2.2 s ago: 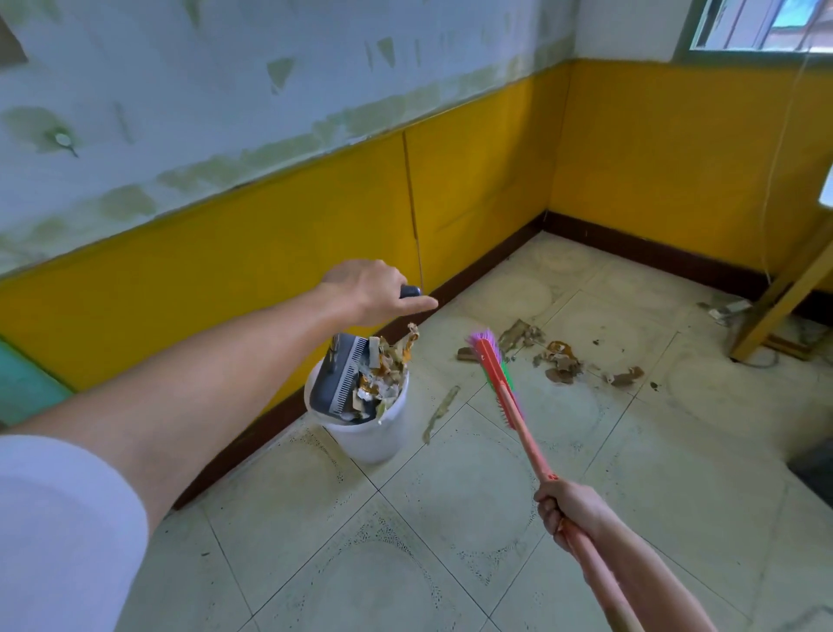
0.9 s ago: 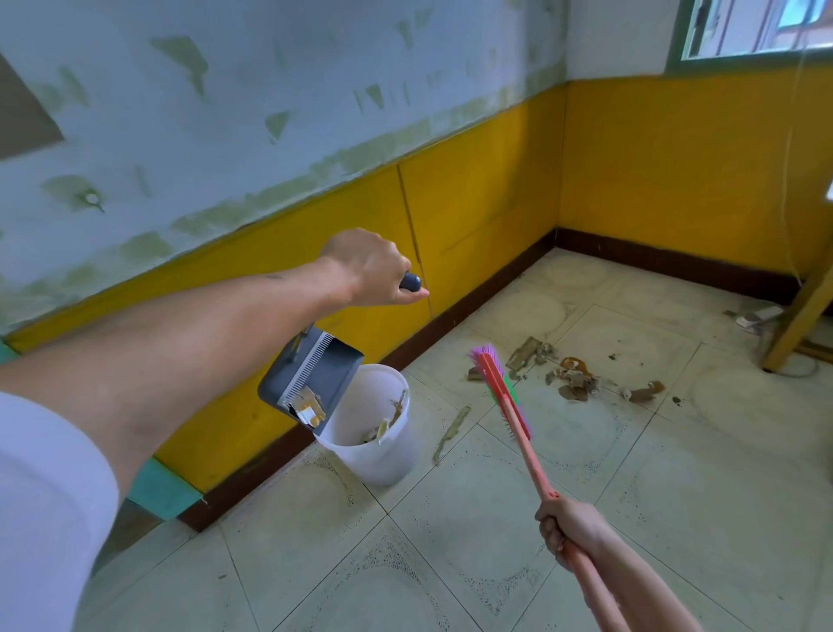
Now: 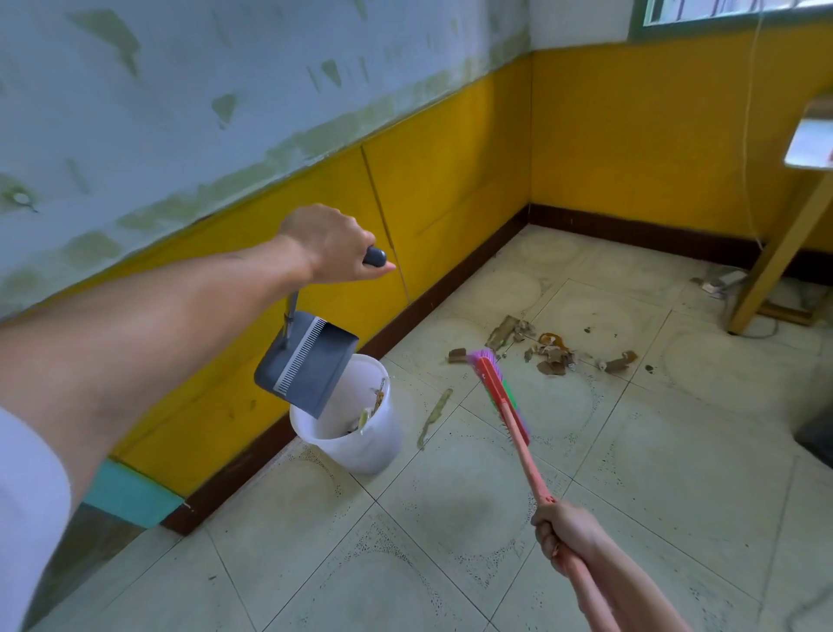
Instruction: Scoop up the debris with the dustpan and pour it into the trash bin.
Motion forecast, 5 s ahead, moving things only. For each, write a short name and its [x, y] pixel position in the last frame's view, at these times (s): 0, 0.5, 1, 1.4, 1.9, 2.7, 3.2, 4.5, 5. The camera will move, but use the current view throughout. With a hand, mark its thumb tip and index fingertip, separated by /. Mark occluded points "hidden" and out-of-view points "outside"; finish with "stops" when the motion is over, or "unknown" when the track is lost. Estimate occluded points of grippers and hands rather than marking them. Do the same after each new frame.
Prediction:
gray long-handled dustpan: [305, 362] [356, 364] [444, 401] [425, 429] [389, 413] [417, 343] [408, 355] [439, 282] [443, 247]
red broom with pink handle: [525, 452] [521, 424] [550, 409] [506, 394] [458, 360] [470, 337] [479, 340] [514, 245] [527, 237]
long pale green strip: [435, 416] [435, 416] [435, 416] [435, 416] [435, 416] [413, 424] [445, 440] [447, 379] [446, 362]
left hand: [396, 261]/[350, 255] [330, 142]/[281, 163] [364, 191]/[326, 225] [368, 298]/[341, 328] [364, 342]/[360, 365] [376, 325]/[374, 347] [380, 321]/[375, 337] [398, 251]/[396, 260] [416, 220]/[412, 226]
right hand: [535, 527]/[547, 525] [538, 496]/[549, 490] [565, 479]/[574, 472] [526, 452]/[528, 443] [480, 387]/[477, 389] [491, 345]/[493, 346] [506, 349]/[503, 354] [527, 263]/[526, 259] [531, 247]/[530, 247]

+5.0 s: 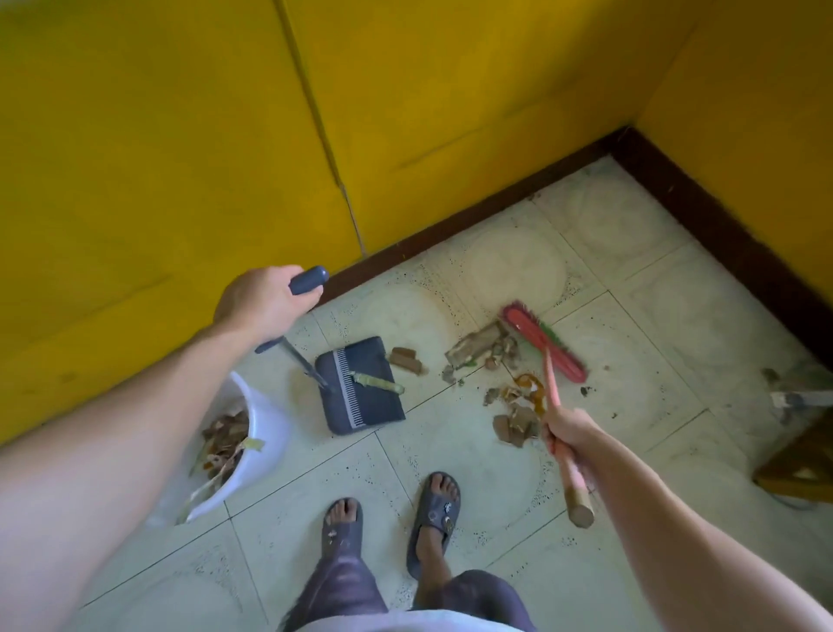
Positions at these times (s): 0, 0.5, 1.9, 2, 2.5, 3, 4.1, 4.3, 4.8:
gray long-handled dustpan: [351, 388] [324, 366] [335, 354] [338, 354] [340, 358] [362, 370] [500, 378] [480, 378] [394, 382]
red broom with pink handle: [553, 392] [419, 412] [461, 428] [437, 419] [467, 421] [419, 425] [571, 463] [509, 445] [505, 485]
pile of cardboard scraps and orange peel: [512, 390] [512, 390] [512, 390] [400, 373] [378, 368] [389, 380] [528, 394] [505, 392] [435, 383]
left hand: [319, 283]/[302, 297] [327, 256]/[303, 272] [389, 285]/[369, 296] [401, 286]/[382, 294] [400, 285]/[384, 292] [413, 289]/[392, 298] [569, 317]/[540, 320] [553, 321]/[523, 323] [434, 330]/[410, 338]
right hand: [547, 422]/[543, 430] [417, 459]/[414, 458] [438, 465]/[439, 463] [415, 464]/[416, 462] [458, 476]/[466, 448] [408, 474]/[416, 469] [538, 492]/[542, 490] [482, 493]/[493, 492] [475, 547]/[485, 529]

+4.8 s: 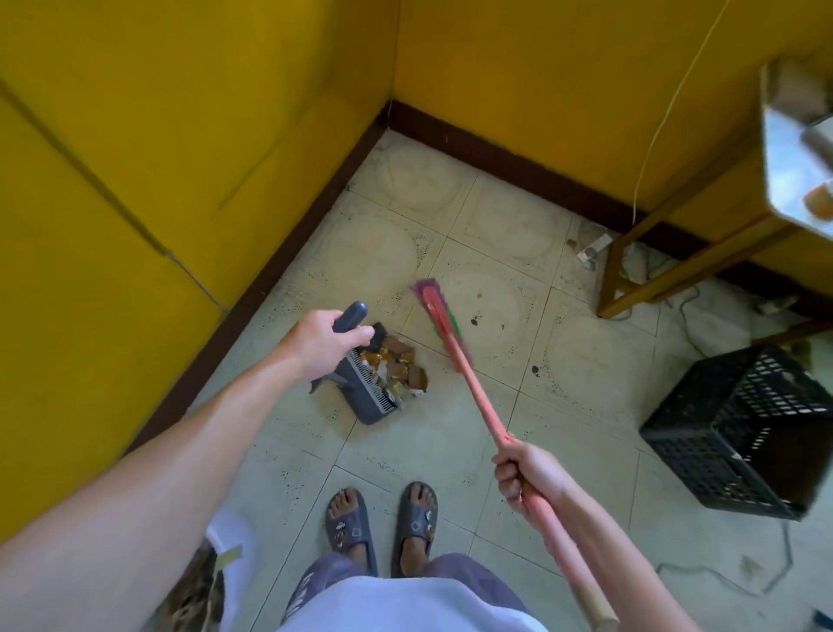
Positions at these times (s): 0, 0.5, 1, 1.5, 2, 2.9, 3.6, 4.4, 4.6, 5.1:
gray long-handled dustpan: [364, 386] [361, 520] outside hidden hidden hidden hidden hidden hidden hidden
red broom with pink handle: [485, 407] [514, 496] outside outside outside outside outside outside outside outside
pile of cardboard scraps and orange peel: [396, 366] [382, 465] outside outside hidden hidden outside outside outside outside
left hand: [372, 325]/[356, 343] [326, 449]/[321, 494] outside unknown
right hand: [493, 463]/[492, 446] [524, 545]/[538, 547] outside outside outside outside outside outside outside outside

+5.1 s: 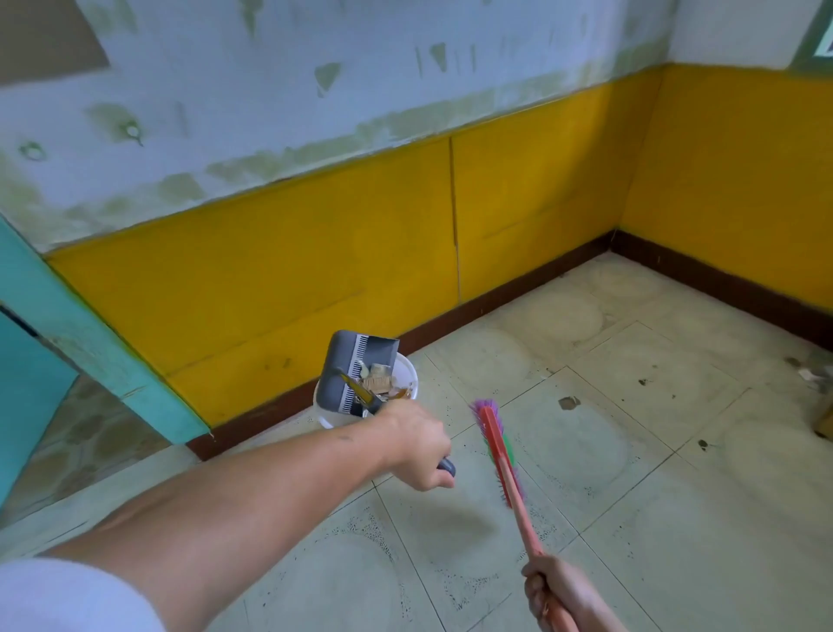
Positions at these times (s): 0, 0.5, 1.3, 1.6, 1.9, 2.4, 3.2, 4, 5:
gray long-handled dustpan: [353, 371] [339, 361] [417, 379] [482, 374] [541, 383] [545, 332] [563, 277] [550, 263] [541, 260]
red broom with pink handle: [523, 519] [523, 528] [571, 518] [605, 508] [647, 490] [643, 380] [622, 302] [633, 311] [597, 279]
left hand: [455, 469]/[419, 454] [460, 509]/[431, 490] [381, 210]/[341, 244] [389, 163]/[364, 211] [466, 181]/[443, 225] [526, 242]/[502, 267] [551, 254]/[526, 266] [560, 241]/[535, 246] [566, 234]/[543, 246]
right hand: [524, 582]/[536, 585] [519, 589]/[536, 593] [565, 579]/[585, 590] [598, 564]/[624, 575] [642, 546]/[665, 552] [645, 425]/[649, 417] [633, 308]/[634, 321] [648, 321]/[646, 332] [606, 292]/[608, 288]

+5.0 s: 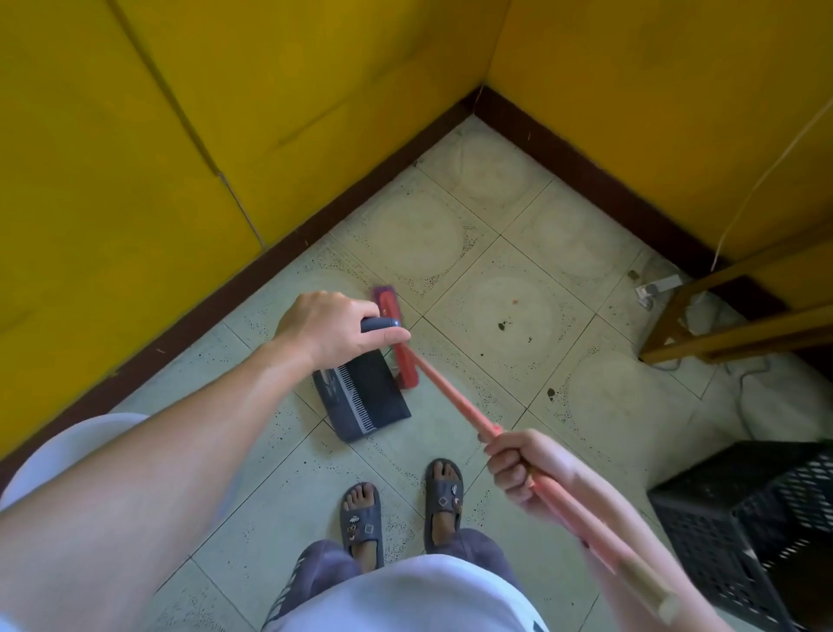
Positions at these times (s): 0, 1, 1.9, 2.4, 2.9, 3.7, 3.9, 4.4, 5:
gray long-handled dustpan: [358, 395] [332, 426] [325, 520] outside outside outside outside outside hidden
red broom with pink handle: [469, 409] [454, 406] [394, 427] [484, 563] [457, 602] outside outside outside outside
small brown cardboard scrap: hidden [337, 413] [317, 518] outside outside hidden hidden hidden hidden
left hand: [407, 327]/[363, 328] [371, 351]/[321, 361] [257, 530]/[210, 576] outside outside outside outside unknown
right hand: [484, 457]/[488, 443] [462, 460]/[457, 443] [412, 465]/[419, 449] [554, 624]/[527, 581] outside outside outside outside outside

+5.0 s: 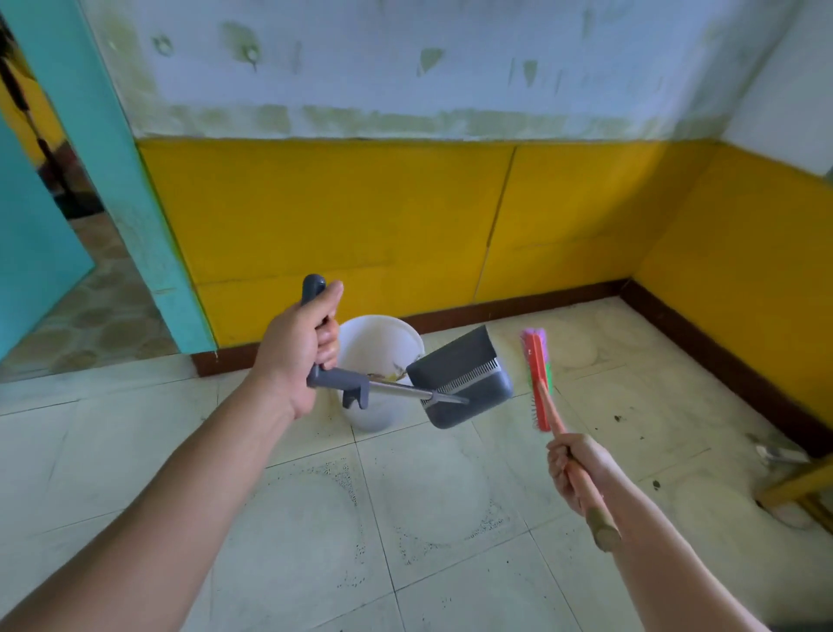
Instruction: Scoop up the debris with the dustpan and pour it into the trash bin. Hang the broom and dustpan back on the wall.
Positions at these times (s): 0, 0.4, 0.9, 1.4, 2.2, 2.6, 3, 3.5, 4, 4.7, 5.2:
gray long-handled dustpan: [456, 382] [394, 327] [342, 316] [323, 329] [381, 301] [399, 348] [331, 415] [178, 372] [145, 288] [238, 190] [217, 168]
red broom with pink handle: [554, 417] [507, 427] [476, 421] [470, 424] [501, 405] [496, 366] [412, 345] [265, 308] [206, 248] [258, 185] [236, 174]
left hand: [339, 283]/[323, 318] [247, 306]/[263, 338] [218, 403]/[230, 426] [230, 435]/[236, 452] [310, 155]/[314, 179] [329, 85]/[352, 120] [214, 131]/[252, 162] [74, 118]/[92, 123] [71, 90]/[83, 88] [168, 49]/[184, 53] [139, 40]/[152, 42]
right hand: [545, 453]/[553, 448] [512, 461]/[519, 456] [487, 454]/[491, 448] [487, 454]/[488, 448] [508, 409]/[509, 405] [500, 324]/[508, 336] [408, 276]/[391, 306] [244, 251]/[253, 267] [184, 209]/[195, 226] [219, 155]/[225, 163] [204, 147]/[203, 151]

